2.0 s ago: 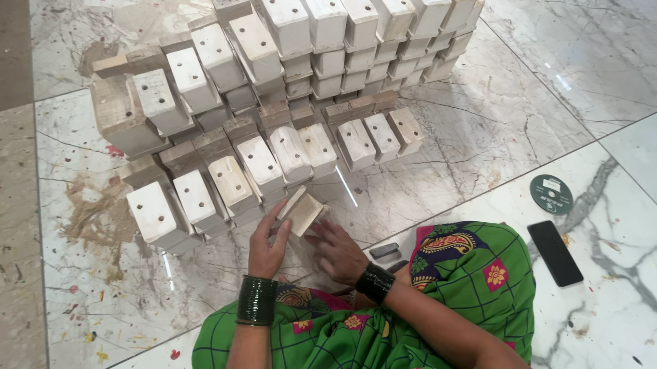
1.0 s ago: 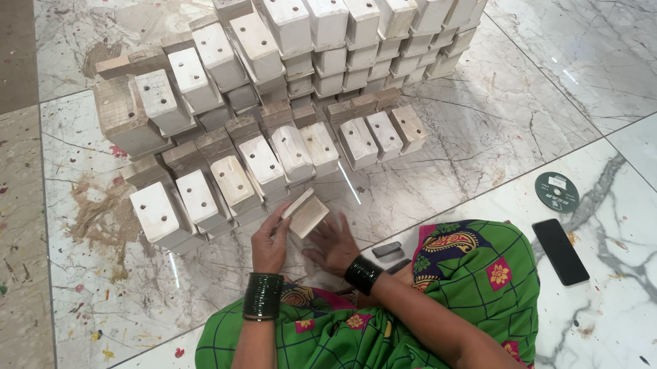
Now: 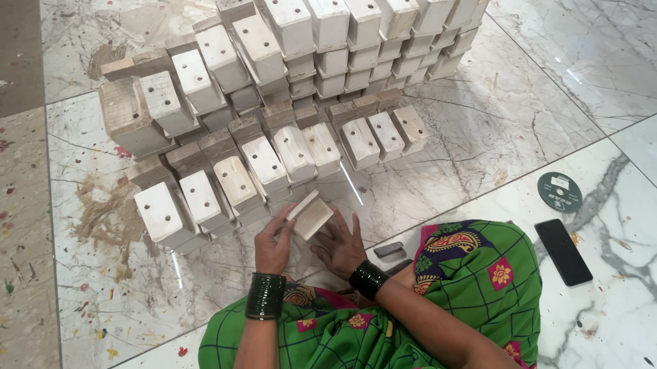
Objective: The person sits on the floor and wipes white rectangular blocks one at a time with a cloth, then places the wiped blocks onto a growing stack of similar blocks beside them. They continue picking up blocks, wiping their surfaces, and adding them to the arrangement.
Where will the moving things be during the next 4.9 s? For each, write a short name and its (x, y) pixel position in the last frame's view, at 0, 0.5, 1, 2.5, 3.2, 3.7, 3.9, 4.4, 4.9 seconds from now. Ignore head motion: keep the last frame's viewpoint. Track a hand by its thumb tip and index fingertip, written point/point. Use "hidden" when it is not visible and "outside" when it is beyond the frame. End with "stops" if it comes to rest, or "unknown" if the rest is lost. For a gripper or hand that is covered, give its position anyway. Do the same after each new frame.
white wooden plank with two attached blocks: (310, 218) (309, 218) (305, 221) (303, 225) (301, 226) (304, 227) (304, 232) (308, 229) (311, 228)
beige wiping cloth: hidden hidden hidden hidden hidden (325, 251) (329, 278) (333, 263) (350, 230)
right hand: (313, 251)/(315, 234) (313, 250)/(319, 221) (302, 271)/(306, 238) (309, 273)/(315, 234) (304, 278)/(308, 238) (336, 231)/(327, 228) (329, 240)/(325, 227) (333, 255)/(326, 227) (364, 230)/(348, 204)

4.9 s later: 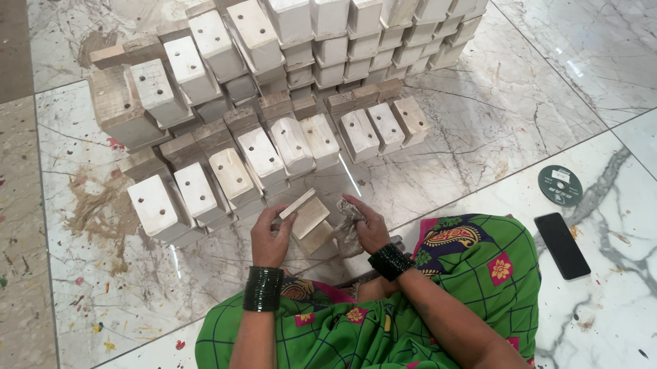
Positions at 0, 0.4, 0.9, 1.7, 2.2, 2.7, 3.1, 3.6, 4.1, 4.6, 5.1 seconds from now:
beige wiping cloth: (348, 223) (334, 232) (331, 232) (326, 234) (323, 236) hidden hidden hidden hidden (337, 227) (344, 228)
left hand: (293, 215)/(289, 206) (291, 216)/(287, 207) (291, 216)/(287, 203) (294, 217)/(289, 205) (292, 214)/(287, 203) (298, 215)/(293, 201) (299, 213)/(297, 197) (297, 223)/(297, 202) (306, 222)/(303, 203) (295, 219)/(287, 203) (280, 212)/(272, 200)
right hand: (362, 223)/(346, 196) (334, 240)/(331, 216) (335, 233)/(325, 215) (319, 248)/(307, 238) (304, 266)/(288, 259) (309, 249)/(304, 234) (313, 243)/(307, 230) (315, 248)/(300, 238) (322, 231)/(317, 217) (335, 222)/(329, 211) (345, 232)/(341, 214)

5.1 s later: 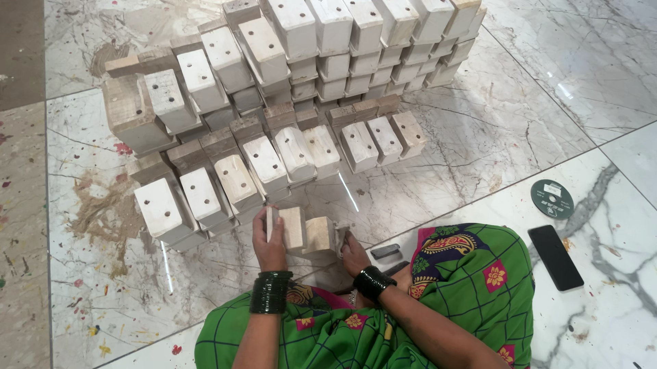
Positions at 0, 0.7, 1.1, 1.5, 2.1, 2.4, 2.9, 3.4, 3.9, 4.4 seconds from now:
white wooden plank with two attached blocks: (301, 232) (289, 233) (285, 232) (287, 231) (284, 230) (281, 230) (283, 230) (284, 230) (279, 232) (295, 234)
beige wiping cloth: (342, 238) (322, 231) (315, 233) (325, 232) (323, 222) (304, 232) (323, 214) (331, 229) (292, 211) (348, 228)
left hand: (280, 220)/(272, 208) (259, 218)/(255, 212) (251, 220)/(246, 212) (246, 222)/(228, 209) (249, 227)/(222, 217) (248, 227)/(223, 218) (245, 223)/(220, 219) (246, 224)/(222, 217) (248, 229)/(224, 214) (267, 233)/(256, 201)
right hand: (343, 242)/(339, 224) (345, 238)/(334, 218) (328, 237)/(315, 217) (337, 237)/(327, 215) (333, 244)/(322, 218) (314, 253)/(298, 232) (333, 245)/(326, 214) (344, 249)/(336, 220) (306, 225)/(295, 205) (367, 218)/(357, 207)

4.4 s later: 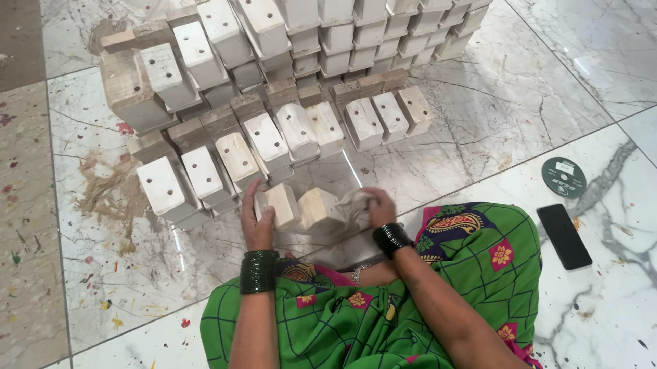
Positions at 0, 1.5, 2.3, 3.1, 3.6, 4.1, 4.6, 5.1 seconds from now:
white wooden plank with two attached blocks: (299, 213) (295, 214) (319, 221) (316, 228) (303, 213) (309, 214) (310, 233) (320, 232)
beige wiping cloth: (353, 208) (294, 197) hidden (348, 197) (387, 186) (344, 193) (331, 203) (294, 220)
left hand: (271, 212)/(259, 181) (267, 190)/(289, 184) (300, 201)/(302, 186) (314, 218)/(305, 208) (274, 219)/(274, 203) (283, 229)/(295, 221) (289, 212)/(286, 193) (275, 210)/(279, 194)
right hand: (372, 198)/(361, 187) (301, 194)/(294, 196) (339, 206)/(321, 201) (351, 195)/(352, 183) (397, 186)/(397, 171) (361, 194)/(349, 184) (337, 228)/(328, 206) (290, 271)/(289, 230)

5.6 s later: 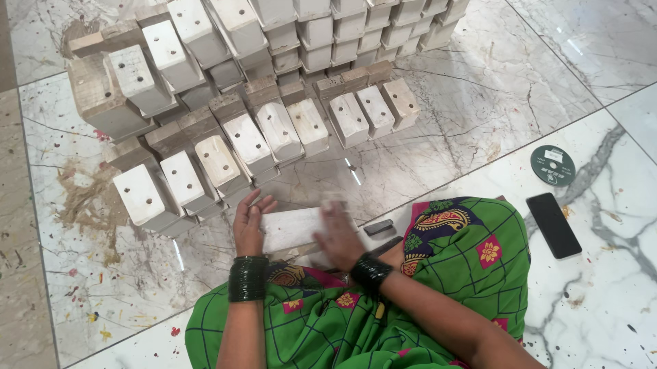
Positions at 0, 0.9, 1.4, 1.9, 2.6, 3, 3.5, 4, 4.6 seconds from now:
beige wiping cloth: (332, 203) (266, 214) (346, 189) (273, 203) (283, 206) (346, 201) (311, 198) (272, 202) (317, 197)
left hand: (256, 208)/(259, 192) (242, 214)/(243, 196) (248, 217)/(242, 193) (248, 210)/(247, 192) (252, 211)/(252, 193) (265, 208)/(265, 187) (263, 209)/(259, 186) (259, 209)/(254, 185) (256, 206)/(252, 185)
right hand: (313, 231)/(323, 203) (263, 262)/(266, 227) (335, 215)/(339, 195) (275, 237)/(277, 210) (275, 253)/(278, 219) (330, 233)/(340, 209) (310, 222)/(305, 206) (293, 235)/(272, 211) (330, 224)/(311, 204)

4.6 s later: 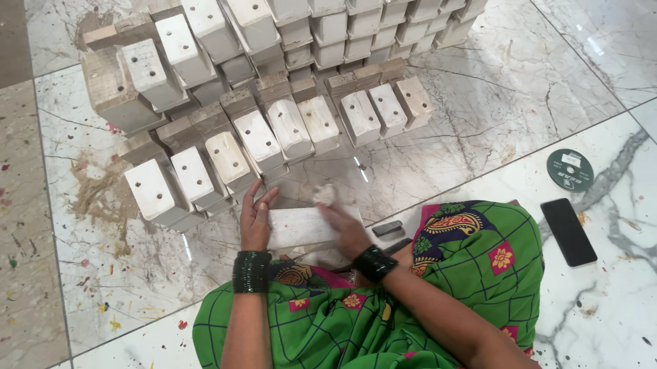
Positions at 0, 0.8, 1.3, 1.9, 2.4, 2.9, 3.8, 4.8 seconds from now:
white wooden plank with two attached blocks: (312, 227) (312, 224) (313, 225) (314, 223) (305, 218) (301, 215) (308, 218) (307, 221)
beige wiping cloth: (325, 195) (327, 194) (332, 198) (316, 207) (281, 217) (343, 186) (296, 206) (324, 199)
left hand: (264, 202)/(260, 181) (260, 205)/(259, 185) (263, 205)/(262, 184) (258, 208)/(255, 188) (251, 218)/(241, 192) (249, 213)/(247, 194) (250, 205)/(252, 192) (257, 202)/(258, 190)
right hand: (337, 223)/(319, 202) (337, 222)/(321, 205) (347, 224)/(327, 206) (328, 247)/(315, 221) (312, 251)/(281, 231) (354, 215)/(336, 196) (317, 240)/(293, 222) (337, 214)/(324, 206)

